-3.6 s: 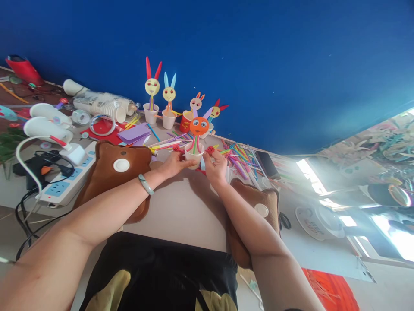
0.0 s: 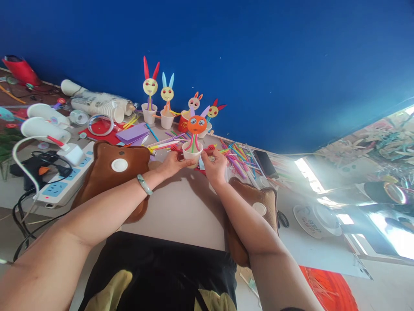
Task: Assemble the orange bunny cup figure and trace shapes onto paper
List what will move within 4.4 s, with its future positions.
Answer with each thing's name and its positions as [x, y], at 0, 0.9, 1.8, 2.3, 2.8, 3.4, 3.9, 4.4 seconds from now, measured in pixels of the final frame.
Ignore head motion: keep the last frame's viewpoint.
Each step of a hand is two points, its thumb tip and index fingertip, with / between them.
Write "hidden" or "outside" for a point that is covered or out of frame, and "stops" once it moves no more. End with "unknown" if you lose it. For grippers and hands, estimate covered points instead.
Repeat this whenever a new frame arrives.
left hand: [197, 161]/[196, 151] [197, 160]/[195, 153] [198, 163]/[196, 154] [196, 156]/[193, 150] [196, 158]/[194, 148] [194, 154]/[195, 150] [187, 143]/[186, 143] [185, 141]/[181, 141]
right hand: [202, 150]/[201, 154] [204, 150]/[202, 153] [202, 151]/[202, 155] [207, 147]/[205, 150] [209, 146]/[206, 150] [187, 161]/[193, 152] [194, 154]/[198, 148] [191, 156]/[198, 152]

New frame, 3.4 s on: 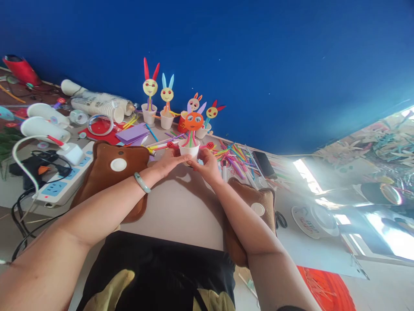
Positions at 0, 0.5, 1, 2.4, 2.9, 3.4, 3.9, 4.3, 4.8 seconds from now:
left hand: [193, 155]/[194, 151] [186, 143]/[185, 143] [184, 141]/[181, 141] [184, 141]/[180, 141] [184, 143]/[179, 141] [184, 143]/[179, 141] [184, 144]/[177, 143] [185, 143]/[178, 141] [183, 142]/[178, 138]
right hand: [186, 161]/[192, 152] [193, 155]/[198, 149] [190, 156]/[198, 152] stops

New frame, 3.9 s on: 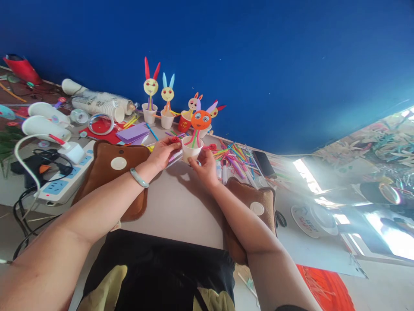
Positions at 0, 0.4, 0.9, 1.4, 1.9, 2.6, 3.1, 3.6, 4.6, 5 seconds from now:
left hand: [184, 143]/[178, 142] [185, 142]/[178, 141] [184, 141]/[178, 137] [181, 139]/[176, 137] [181, 139]/[176, 138] [182, 139]/[178, 135] [180, 137]/[174, 137] stops

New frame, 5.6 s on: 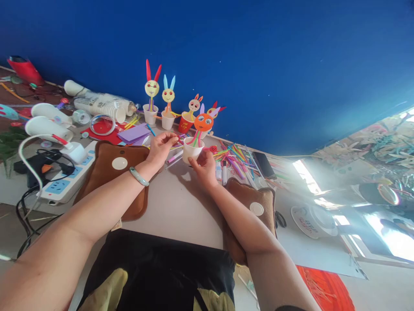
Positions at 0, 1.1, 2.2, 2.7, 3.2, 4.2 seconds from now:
orange bunny cup figure: [197, 139] [202, 137] [192, 138] [193, 140] [194, 141] [203, 154]
left hand: [179, 137]/[177, 137] [183, 145]/[181, 135] [192, 154]/[192, 151] [193, 158]/[192, 155] [194, 160]/[191, 155] [198, 175]/[197, 163]
right hand: [189, 157]/[196, 151] [192, 155]/[200, 152] [205, 147]/[206, 146] [207, 146]/[206, 151] [206, 146]/[207, 140] [197, 153]/[202, 156]

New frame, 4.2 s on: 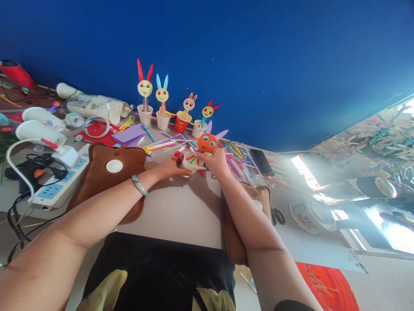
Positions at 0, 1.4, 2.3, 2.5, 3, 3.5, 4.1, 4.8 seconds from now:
orange bunny cup figure: [198, 153] [195, 152] [182, 136] [185, 139] [207, 131] [229, 124] [222, 126] [227, 127]
left hand: [193, 175]/[193, 163] [193, 171]/[193, 161] [184, 154]/[184, 147] [185, 155]/[185, 150] [182, 155]/[182, 147] [182, 158]/[183, 151] [181, 157]/[183, 154] [181, 156]/[183, 155]
right hand: [192, 152]/[197, 155] [194, 154]/[196, 155] [186, 160]/[184, 150] [186, 160]/[183, 149] [206, 143]/[204, 144] [226, 132]/[224, 132] [219, 132]/[217, 133] [220, 137]/[222, 130]

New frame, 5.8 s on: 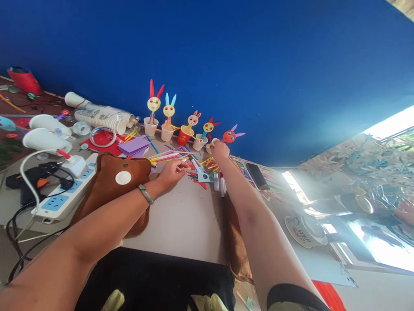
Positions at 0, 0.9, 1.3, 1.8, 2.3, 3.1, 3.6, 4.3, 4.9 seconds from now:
orange bunny cup figure: [223, 140] [220, 139] [221, 140] [222, 141] [223, 142] [214, 148] [201, 159] [181, 147] [179, 148]
light blue shape stencil: [205, 175] [205, 175] [205, 175] [205, 175] [205, 175] [205, 175] [205, 175] [205, 175] [196, 176]
left hand: [187, 169]/[187, 169] [185, 170]/[187, 168] [185, 171]/[187, 169] [185, 172]/[187, 169] [184, 172]/[187, 169] [192, 167]/[190, 165] [192, 163]/[194, 166] [182, 154]/[184, 149] [181, 153]/[183, 151]
right hand: [213, 146]/[213, 147] [216, 147]/[215, 145] [217, 147]/[215, 147] [219, 147]/[216, 148] [217, 149]/[215, 147] [221, 151]/[222, 157] [207, 160]/[210, 166] [208, 184]/[205, 177] [198, 186]/[195, 181]

